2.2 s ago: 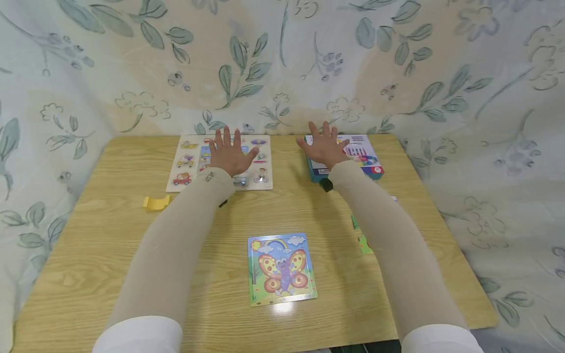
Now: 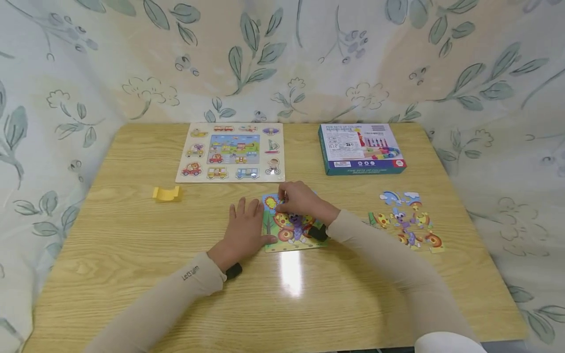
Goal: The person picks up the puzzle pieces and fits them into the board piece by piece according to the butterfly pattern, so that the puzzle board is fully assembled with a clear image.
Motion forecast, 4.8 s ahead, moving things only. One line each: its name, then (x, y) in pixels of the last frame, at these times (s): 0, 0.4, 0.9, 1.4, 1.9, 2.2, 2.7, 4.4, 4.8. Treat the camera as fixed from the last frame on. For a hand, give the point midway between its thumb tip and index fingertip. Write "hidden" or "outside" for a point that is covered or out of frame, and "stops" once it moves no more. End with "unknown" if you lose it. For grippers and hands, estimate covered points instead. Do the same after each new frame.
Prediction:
rainbow puzzle piece: (390, 197) (390, 197) (390, 197) (389, 196) (384, 192) (326, 194) (290, 200) stops
right hand: (280, 206) (279, 203) (289, 194) (392, 193) (389, 190) (332, 191) (297, 200) (311, 187) (420, 200)

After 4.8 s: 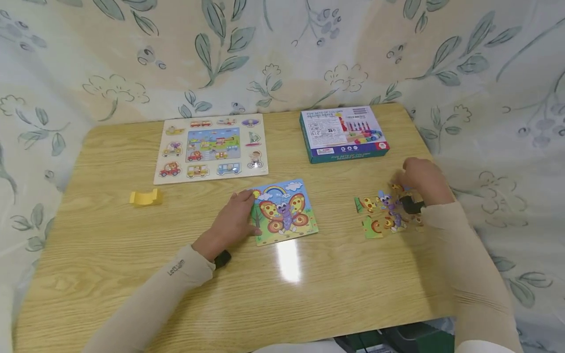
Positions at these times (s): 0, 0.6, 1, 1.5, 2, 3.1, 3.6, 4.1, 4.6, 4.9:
cloud puzzle piece: (401, 180) (402, 176) (333, 172) (292, 186) (293, 186) (296, 182) stops
tree and wing puzzle piece: (365, 204) (365, 204) (365, 204) hidden hidden (365, 203) (324, 186) (262, 210) stops
right hand: (404, 181) (406, 175) (333, 168) (297, 185) (296, 186) (369, 205) (329, 187) (272, 207) (270, 205) (268, 202)

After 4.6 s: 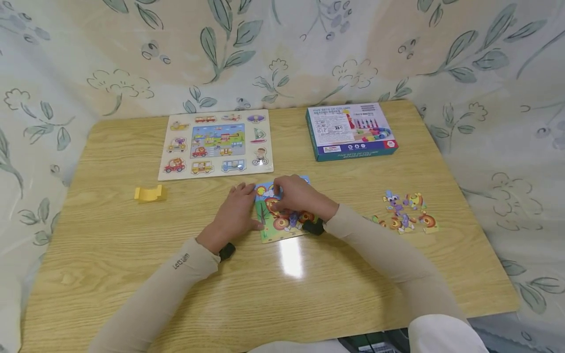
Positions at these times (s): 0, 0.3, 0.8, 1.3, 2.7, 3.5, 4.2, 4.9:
butterfly face puzzle piece: (393, 200) (393, 200) (393, 200) (393, 200) (323, 189) (289, 202) stops
right hand: (275, 203) (273, 201) (273, 198) (295, 191) (325, 191) (287, 207) (285, 201) (409, 198)

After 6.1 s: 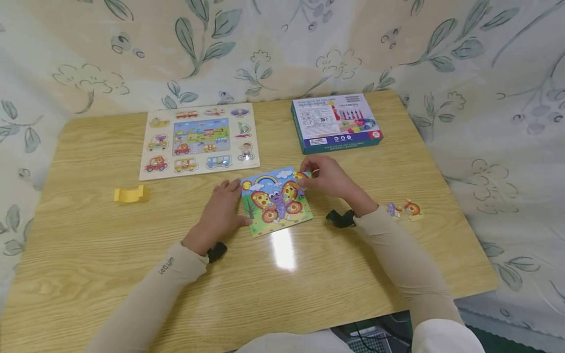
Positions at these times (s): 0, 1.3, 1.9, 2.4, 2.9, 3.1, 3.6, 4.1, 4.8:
yellow wing puzzle piece: (302, 176) (290, 189) stops
right hand: (302, 178) (290, 188) (290, 186) (296, 180) (295, 185) (292, 187) (293, 188) (295, 179) (279, 129)

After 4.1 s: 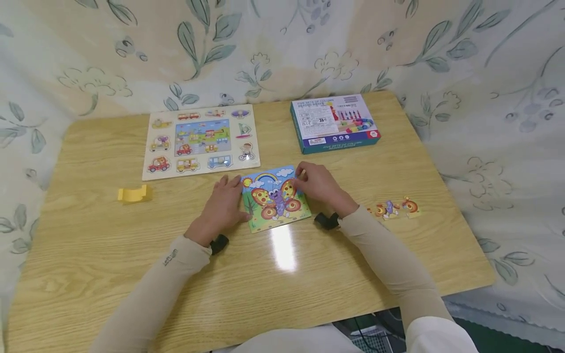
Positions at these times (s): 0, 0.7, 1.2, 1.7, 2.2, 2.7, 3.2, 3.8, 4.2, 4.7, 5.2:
green grass puzzle piece: hidden hidden hidden hidden hidden hidden (363, 215) (316, 188) (304, 177) hidden hidden
left hand: (248, 197) (248, 135) (255, 181) (251, 192) (257, 198) (257, 200) (253, 202) (256, 188) (256, 189) (256, 196) unknown
right hand: (295, 177) (279, 129) (270, 176) (280, 182) (285, 192) (298, 188) (367, 217) (322, 185) (302, 169) (299, 177) (302, 186)

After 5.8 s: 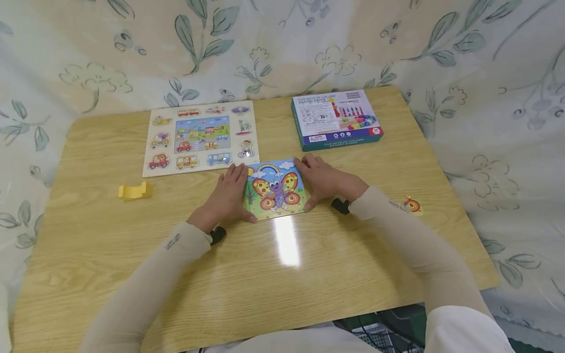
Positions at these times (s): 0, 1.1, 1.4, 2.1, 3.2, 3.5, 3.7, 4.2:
green grass puzzle piece: hidden hidden hidden (292, 196) (262, 201) (258, 206) stops
right hand: (299, 183) (298, 187) (298, 187) (284, 186) (265, 203) stops

